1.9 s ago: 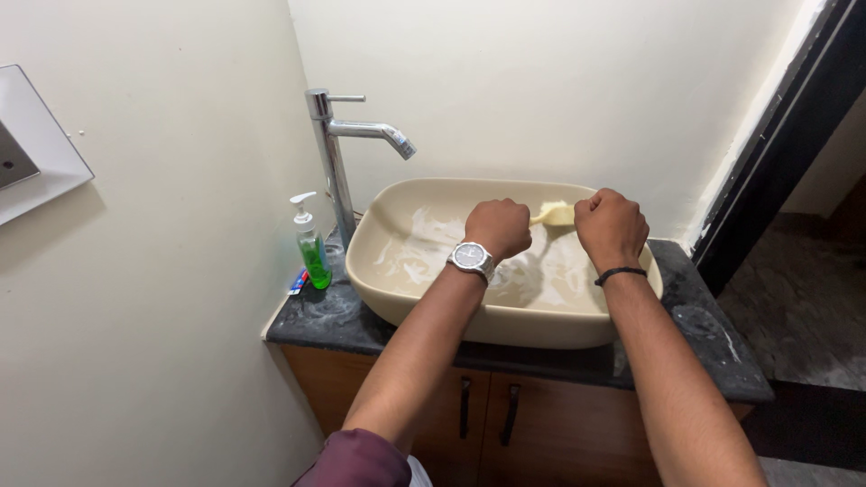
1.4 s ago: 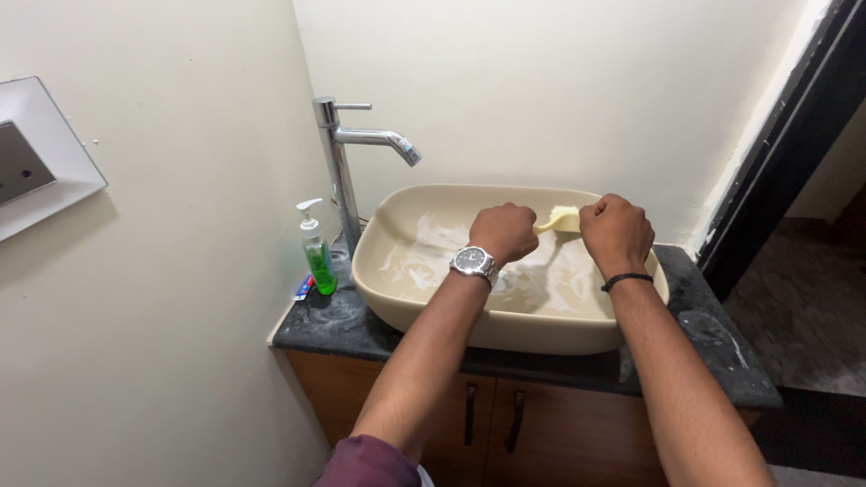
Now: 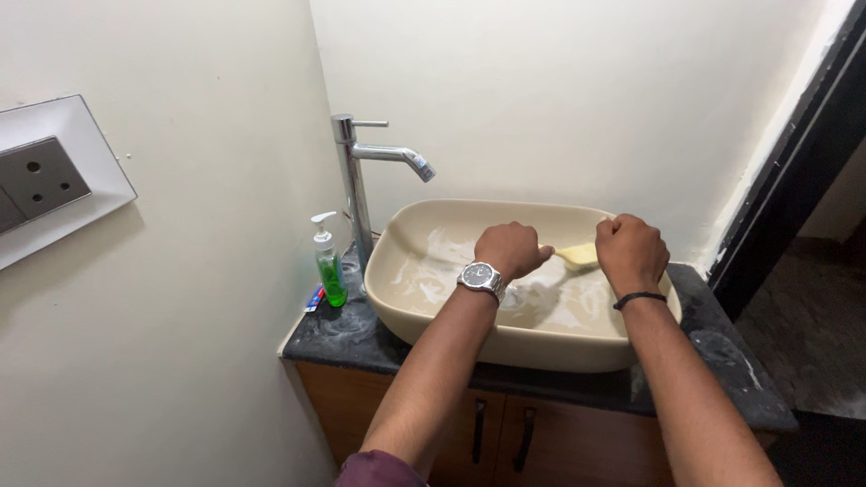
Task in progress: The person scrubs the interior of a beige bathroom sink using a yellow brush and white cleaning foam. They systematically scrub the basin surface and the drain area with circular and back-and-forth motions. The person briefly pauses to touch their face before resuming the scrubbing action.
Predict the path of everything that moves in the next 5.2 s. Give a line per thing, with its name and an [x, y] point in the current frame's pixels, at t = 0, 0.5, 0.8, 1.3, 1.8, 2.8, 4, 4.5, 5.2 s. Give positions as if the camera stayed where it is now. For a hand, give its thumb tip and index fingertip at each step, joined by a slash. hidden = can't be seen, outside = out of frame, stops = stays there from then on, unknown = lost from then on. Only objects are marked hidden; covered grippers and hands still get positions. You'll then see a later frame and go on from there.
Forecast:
yellow long-handled scrub brush: [562, 253] [569, 242] [560, 242] [484, 246] [512, 241] [451, 232] [428, 230] [525, 233] [452, 230]
left hand: [548, 250]/[523, 252] [554, 242]/[542, 246] [543, 243]/[536, 247] [461, 239]/[458, 243] [493, 236]/[493, 235] [434, 230]/[432, 229] [414, 229]/[407, 231] [511, 237]/[512, 233] [434, 231]/[432, 230]
right hand: [606, 222]/[610, 241] [606, 222]/[612, 240] [607, 224]/[612, 243] [607, 229]/[612, 246] [606, 231]/[609, 247] [605, 235]/[609, 256] [603, 237]/[608, 256] [604, 237]/[608, 253] [571, 268]/[578, 277]

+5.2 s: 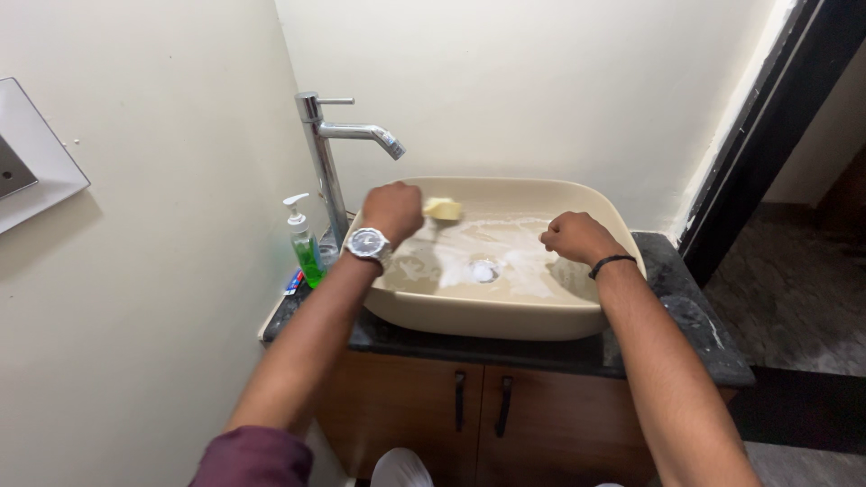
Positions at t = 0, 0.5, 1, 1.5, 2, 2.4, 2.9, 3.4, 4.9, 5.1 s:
yellow long-handled scrub brush: [428, 208] hidden hidden hidden hidden [411, 240] [482, 238] [436, 238] [490, 222] [451, 221]
left hand: [410, 211]/[409, 210] [412, 213]/[411, 215] [404, 200]/[401, 202] [406, 206]/[405, 209] [430, 218]/[430, 221] [391, 218]/[387, 224] [466, 233]/[457, 236] [417, 226]/[402, 235] [469, 212]/[469, 212] [433, 206]/[431, 206]

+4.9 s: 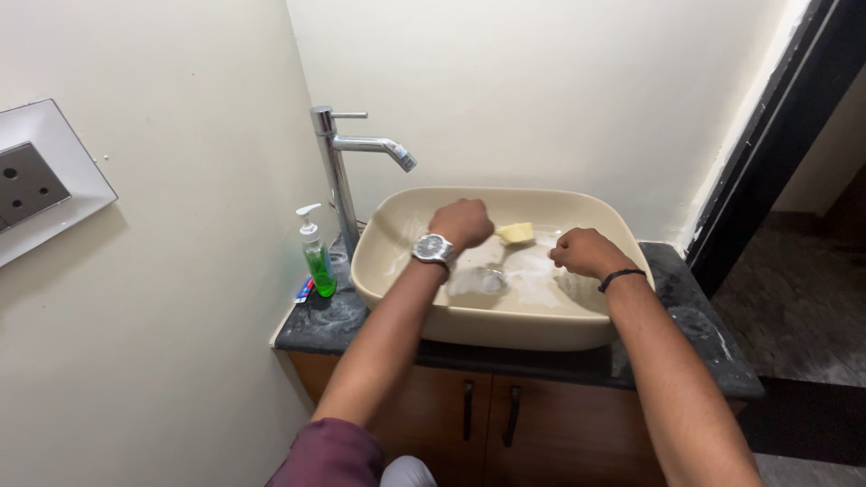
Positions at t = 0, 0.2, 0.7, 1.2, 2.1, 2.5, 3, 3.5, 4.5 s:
yellow long-handled scrub brush: [499, 231] [461, 230] [523, 234] [539, 242] [547, 234] [548, 226] [582, 226] [592, 237] [543, 231]
left hand: [480, 222]/[478, 221] [443, 215]/[441, 215] [508, 229]/[505, 228] [531, 238]/[527, 250] [453, 234]/[445, 242] [452, 237]/[444, 245] [450, 241]/[443, 247] stops
right hand: [554, 255]/[562, 263] [553, 256]/[559, 264] [554, 254]/[563, 260] [546, 255]/[537, 236] [532, 234]/[541, 239] [541, 220]/[551, 221] [623, 187]/[615, 202] [652, 192]/[640, 203] [547, 217]/[544, 215]

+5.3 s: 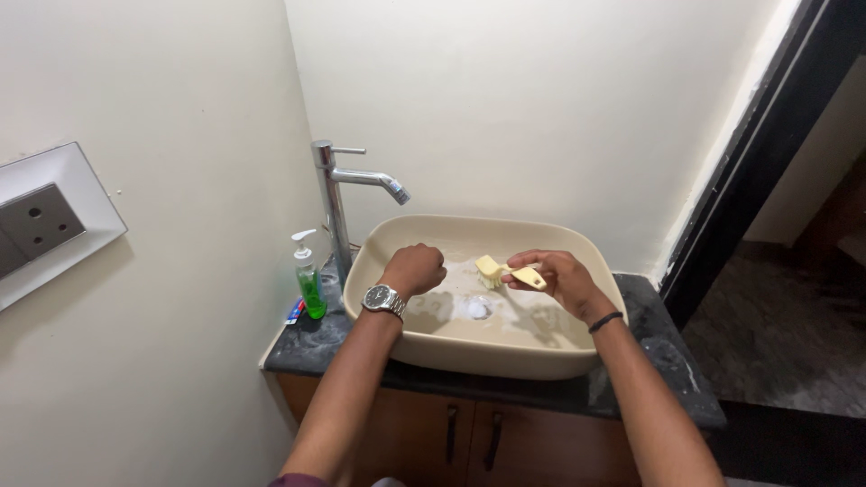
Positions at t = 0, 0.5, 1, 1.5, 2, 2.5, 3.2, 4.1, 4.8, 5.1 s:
yellow long-handled scrub brush: [509, 272] [513, 271] [508, 283] [532, 271] [512, 276] [518, 276] [507, 279] [494, 270] [478, 285] [471, 290]
left hand: [439, 269]/[432, 274] [440, 271]/[433, 275] [437, 271]/[432, 275] [437, 270]/[432, 275] [438, 267]/[432, 271] [430, 259]/[424, 265] [425, 250]/[421, 257] stops
right hand: [531, 263]/[514, 264] [536, 286]/[535, 272] [528, 278]/[540, 282] [542, 270]/[560, 280] [525, 278]/[544, 288] [535, 283]/[542, 277] [524, 289]/[524, 275] [516, 281]/[511, 276] [504, 296]/[502, 284] [494, 297]/[490, 284]

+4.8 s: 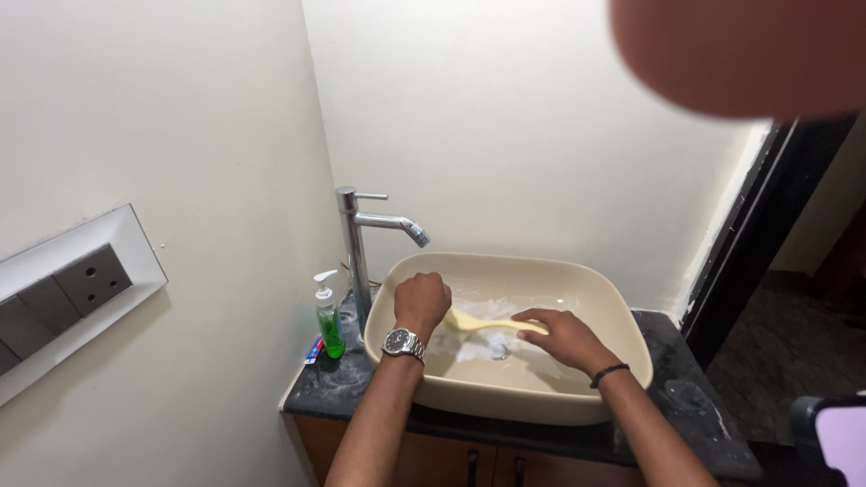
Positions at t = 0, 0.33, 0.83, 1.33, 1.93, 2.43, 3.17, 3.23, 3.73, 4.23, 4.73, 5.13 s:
yellow long-handled scrub brush: [497, 323] [490, 329] [490, 328] [481, 345] [462, 316] [478, 316] [487, 307] [488, 306] [474, 319] [481, 307] stops
left hand: [441, 285]/[435, 294] [443, 285]/[436, 293] [442, 285]/[435, 293] [441, 283]/[435, 291] [438, 274]/[433, 284] [441, 273]/[435, 281] [458, 280]/[452, 289] [459, 281]/[454, 289] [465, 280]/[457, 291] [460, 270]/[450, 288] stops
right hand: [523, 334]/[521, 322] [514, 336]/[509, 323] [512, 341]/[508, 327] [511, 350]/[505, 340] [484, 323]/[477, 311] [499, 321]/[495, 311] [507, 314]/[507, 305] [506, 315]/[507, 305] [493, 326]/[489, 314] [501, 322]/[500, 309] [501, 327]/[495, 302] [496, 323]/[487, 304]

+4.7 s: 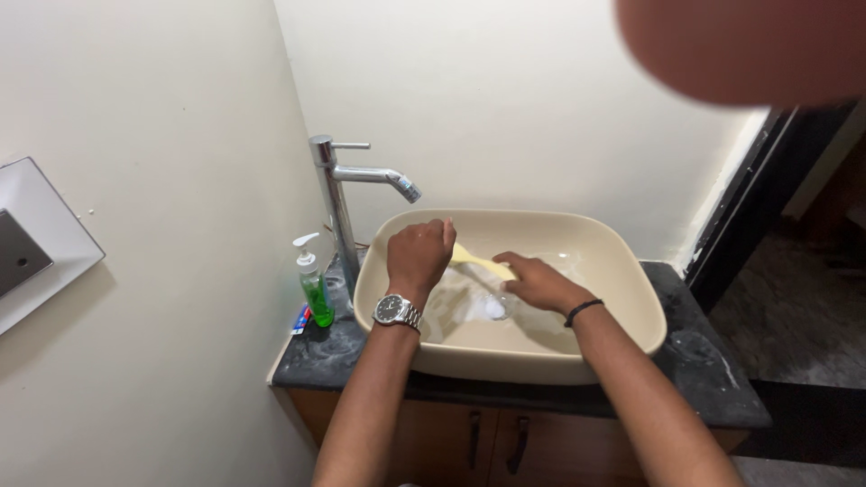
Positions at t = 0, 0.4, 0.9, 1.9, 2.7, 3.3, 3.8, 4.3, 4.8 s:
right hand: [500, 287]/[493, 260] [495, 282]/[484, 262] [497, 277]/[501, 267] [504, 268]/[494, 261] [532, 255]/[518, 253] [498, 276]/[505, 267] [508, 264]/[516, 255] stops

